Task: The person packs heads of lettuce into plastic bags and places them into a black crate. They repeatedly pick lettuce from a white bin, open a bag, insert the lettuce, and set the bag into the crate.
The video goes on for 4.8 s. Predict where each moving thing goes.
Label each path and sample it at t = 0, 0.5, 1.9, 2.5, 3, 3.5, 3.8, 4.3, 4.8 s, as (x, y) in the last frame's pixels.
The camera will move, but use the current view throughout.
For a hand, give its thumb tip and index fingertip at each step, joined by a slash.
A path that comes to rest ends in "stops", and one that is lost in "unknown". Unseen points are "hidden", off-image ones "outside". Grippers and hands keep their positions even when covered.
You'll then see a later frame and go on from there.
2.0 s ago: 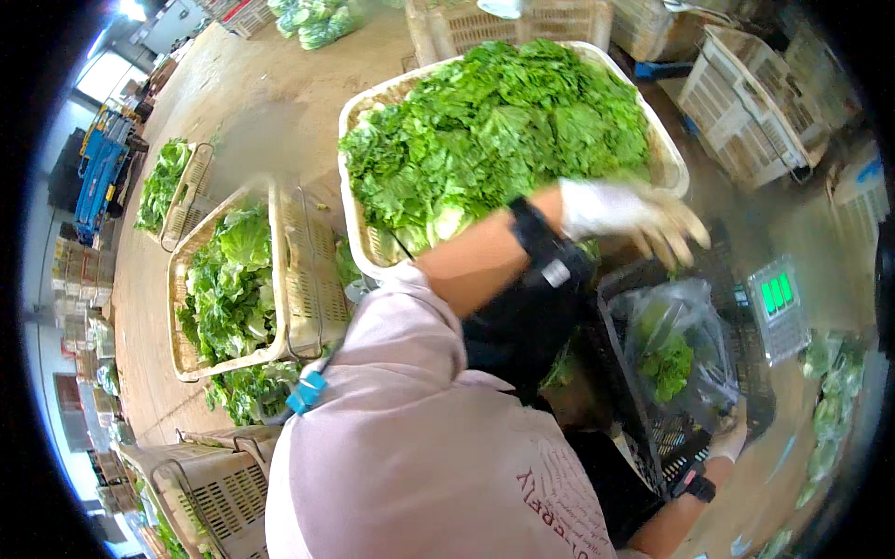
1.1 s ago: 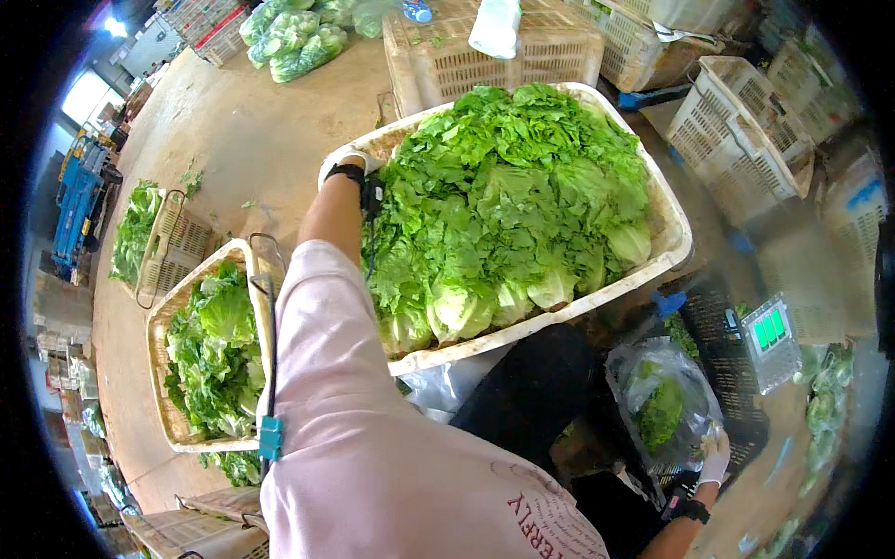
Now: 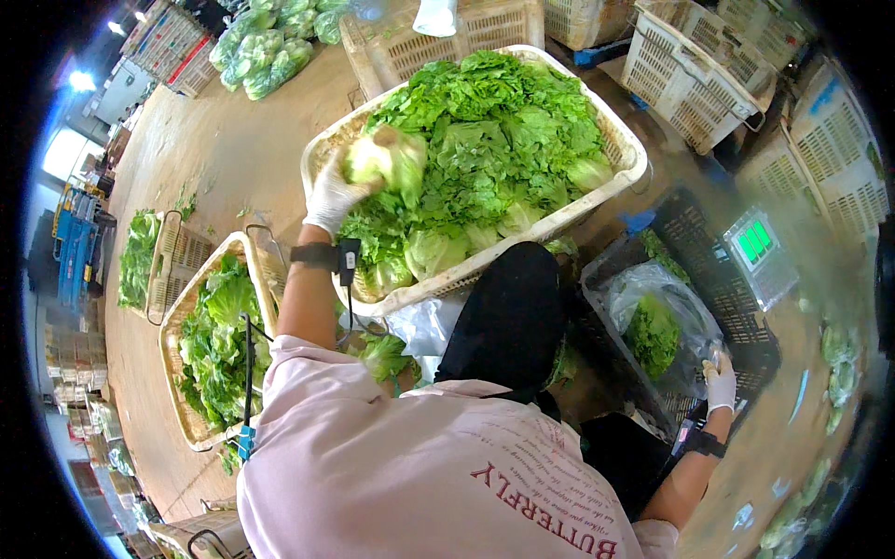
clear plastic bag of lettuce: (661, 328) (711, 373) (694, 370) (744, 377) (750, 367) (736, 369) (719, 348) (767, 357) (737, 357)
head of lettuce: (387, 170) (541, 228) (671, 374) (696, 339) (684, 317) (727, 370) (723, 355) (787, 368) (740, 347)
left hand: (376, 180)/(357, 144) (504, 239)/(486, 168) (680, 314)/(678, 339) (697, 290)/(693, 306) (664, 267)/(665, 285) (635, 286)/(631, 253) (658, 269)/(656, 273) (753, 212)/(756, 238) (686, 283)/(693, 276)
right hand: (709, 364)/(717, 353) (592, 240)/(632, 153) (714, 379)/(711, 373) (761, 398)/(761, 377) (753, 387)/(752, 364) (752, 374)/(750, 353) (779, 386)/(775, 365) (805, 389)/(806, 363) (771, 397)/(784, 378)

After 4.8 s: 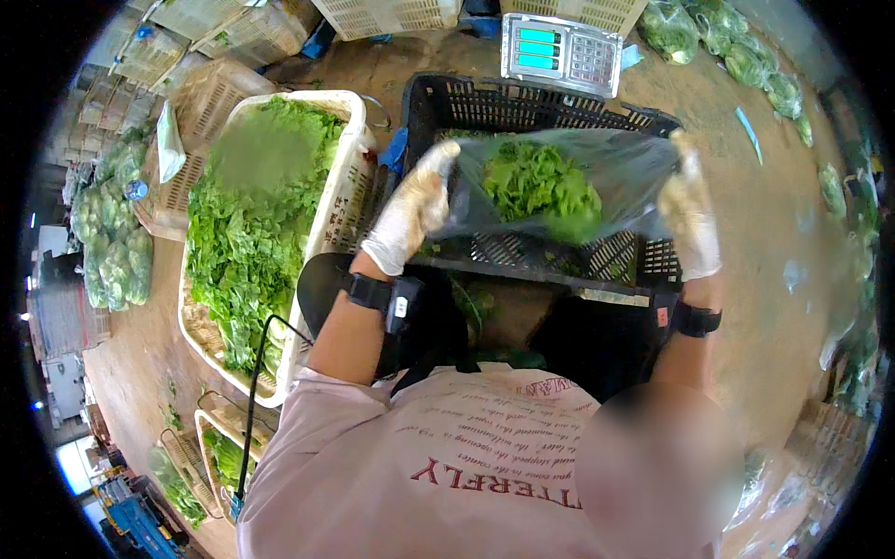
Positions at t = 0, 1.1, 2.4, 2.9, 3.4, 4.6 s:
clear plastic bag of lettuce: (557, 184) (562, 188) (520, 195) (535, 197) stops
head of lettuce: (524, 182) (548, 195) hidden hidden hidden hidden
pale-based head of lettuce: hidden hidden hidden (191, 281) (174, 287) (143, 345)
left hand: (439, 171)/(455, 153) (508, 117)/(508, 117) (192, 318)/(201, 313) (203, 278)/(216, 274) (182, 269)/(184, 272) (176, 315)/(167, 333)
right hand: (669, 179)/(674, 142) (649, 159)/(642, 151) (617, 190)/(614, 172) (609, 194)/(611, 179) (601, 195)/(603, 182) (596, 199)/(594, 188)

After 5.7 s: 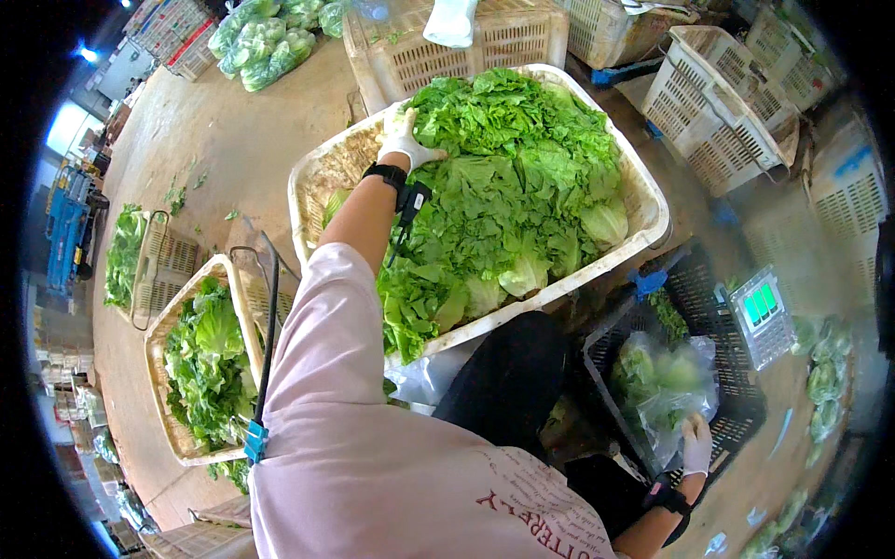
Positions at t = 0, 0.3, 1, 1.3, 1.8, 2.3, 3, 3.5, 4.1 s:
clear plastic bag of lettuce: (666, 391) (666, 390) (665, 393) (666, 394) (664, 390) (664, 387) (663, 393) (668, 401) (716, 469)
head of lettuce: (436, 119) (408, 135) (482, 257) (473, 265) stops
loose lettuce leaf: hidden hidden hidden (445, 204) (199, 288) (202, 287) (202, 287) (202, 287) hidden
large leafy head of lettuce: hidden hidden (401, 212) (401, 212) (401, 212) (408, 214) (393, 196) (414, 95) (710, 394)
left hand: (434, 151)/(407, 106) (403, 150)/(389, 129) (481, 312)/(502, 264) (431, 210)/(443, 178) (209, 199)/(193, 197) (424, 163)/(409, 167) (382, 117)/(372, 127) (337, 172)/(368, 149) (694, 344)/(694, 343)
right hand: (689, 424)/(693, 416) (687, 427)/(693, 415) (687, 431)/(690, 413) (684, 429)/(688, 416) (681, 426)/(686, 414) (682, 437)/(687, 427) (684, 431)/(689, 417) (680, 430)/(688, 412) (756, 453)/(745, 422)

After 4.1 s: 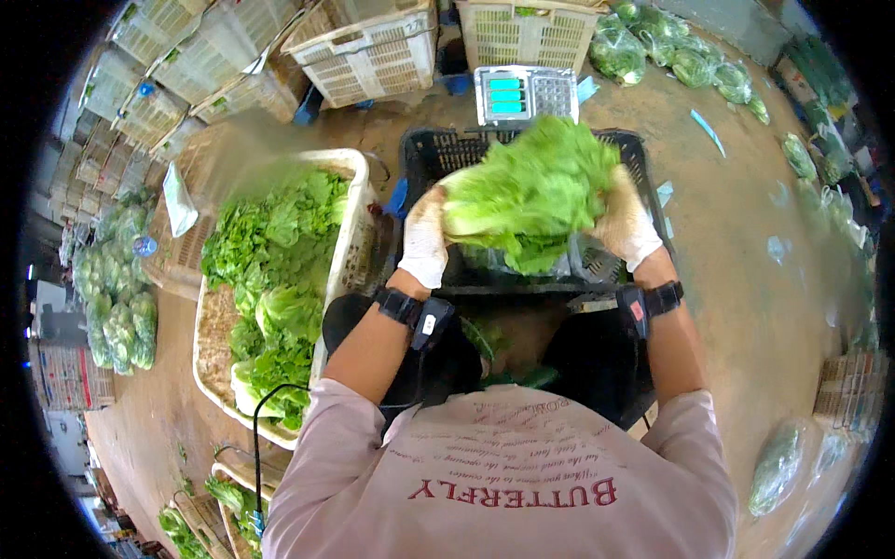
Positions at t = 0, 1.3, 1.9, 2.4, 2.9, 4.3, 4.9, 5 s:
clear plastic bag of lettuce: (515, 263) (515, 263) (515, 263) (515, 263) (543, 217) (502, 194) (498, 171) (493, 171)
large leafy head of lettuce: (531, 193) (525, 236) (563, 163) (613, 171) (649, 196) (546, 183) (519, 214) (513, 213)
left hand: (440, 192)/(452, 189) (462, 223)/(461, 236) (491, 181)/(484, 156) (532, 192)/(518, 142) (515, 249)/(510, 245) (456, 190)/(474, 183) (442, 186)/(463, 183) (437, 185)/(457, 181)
right hand: (619, 168)/(588, 167) (570, 206)/(581, 213) (642, 165)/(629, 145) (672, 180)/(672, 165) (678, 193)/(686, 179) (552, 207)/(548, 186) (503, 197)/(474, 173) (508, 198)/(478, 171)

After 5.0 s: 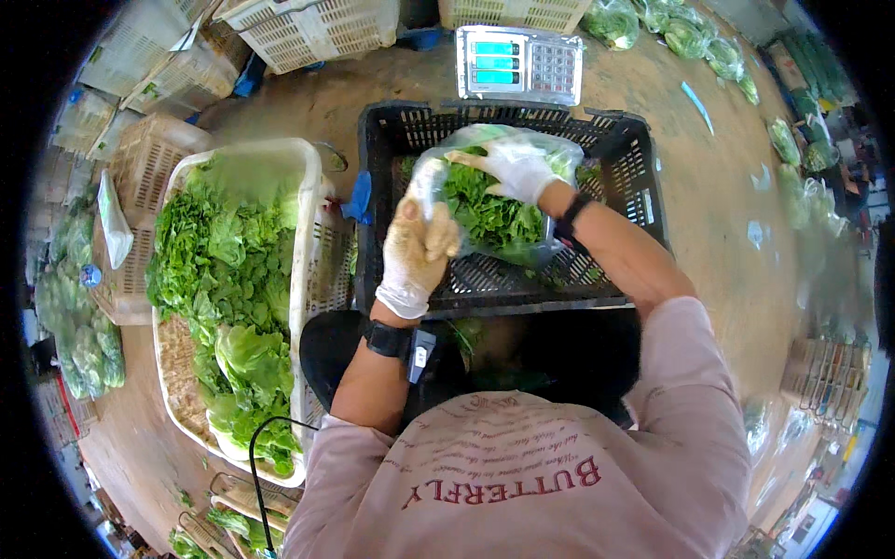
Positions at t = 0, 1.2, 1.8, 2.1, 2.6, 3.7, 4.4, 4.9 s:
clear plastic bag of lettuce: (501, 193) (544, 254) (501, 238) (484, 237) (501, 233) (504, 231) (507, 236) (608, 196)
large leafy head of lettuce: (496, 203) (535, 242) hidden hidden hidden hidden hidden hidden
left hand: (416, 202)/(442, 192) (500, 175)/(520, 166) (497, 229)/(488, 263) (446, 201)/(451, 206) (461, 218)/(436, 220) (509, 228)/(504, 216) (529, 327)/(520, 323) (427, 196)/(419, 159)
right hand: (493, 187)/(458, 157) (560, 226)/(542, 186) (490, 270)/(494, 214) (513, 235)/(509, 231) (530, 231)/(541, 235) (513, 212)/(505, 208) (547, 185)/(540, 175) (763, 222)/(746, 219)

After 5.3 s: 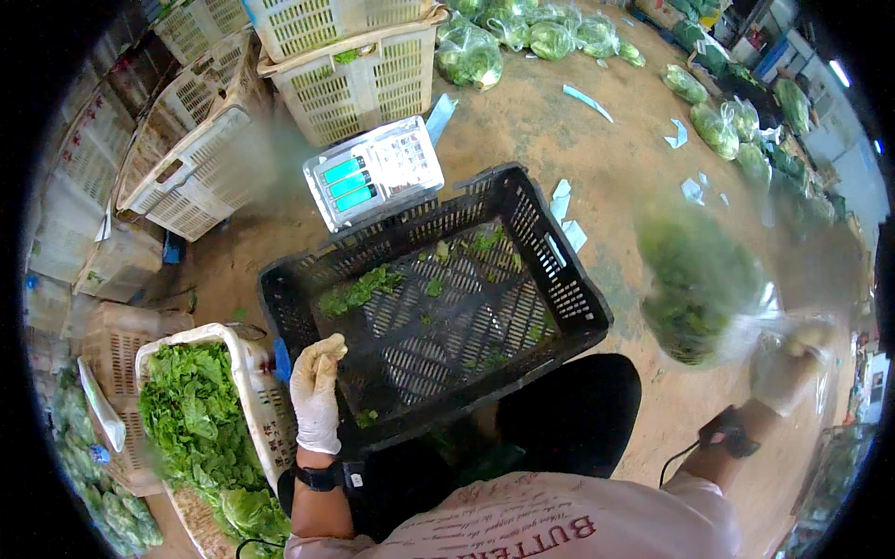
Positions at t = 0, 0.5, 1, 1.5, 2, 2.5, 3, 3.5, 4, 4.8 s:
clear plastic bag of lettuce: (702, 282) (608, 161) hidden hidden hidden hidden hidden hidden hidden hidden
empty clear plastic bag: hidden hidden (367, 553) (363, 513) (352, 558) outside (341, 524) (356, 499) (341, 369) (327, 383)
left hand: (333, 354)/(337, 342) (242, 441)/(244, 429) outside (360, 526)/(342, 518) outside outside (381, 530)/(376, 522) outside/(318, 538) (219, 355)/(239, 353) (245, 387)/(253, 353)
right hand: (819, 323)/(806, 319) (651, 122)/(652, 106) (622, 359)/(598, 338) (530, 459)/(508, 449) (425, 542)/(395, 534) outside outside (502, 375)/(474, 313) (469, 206)/(487, 165) (383, 324)/(369, 327)

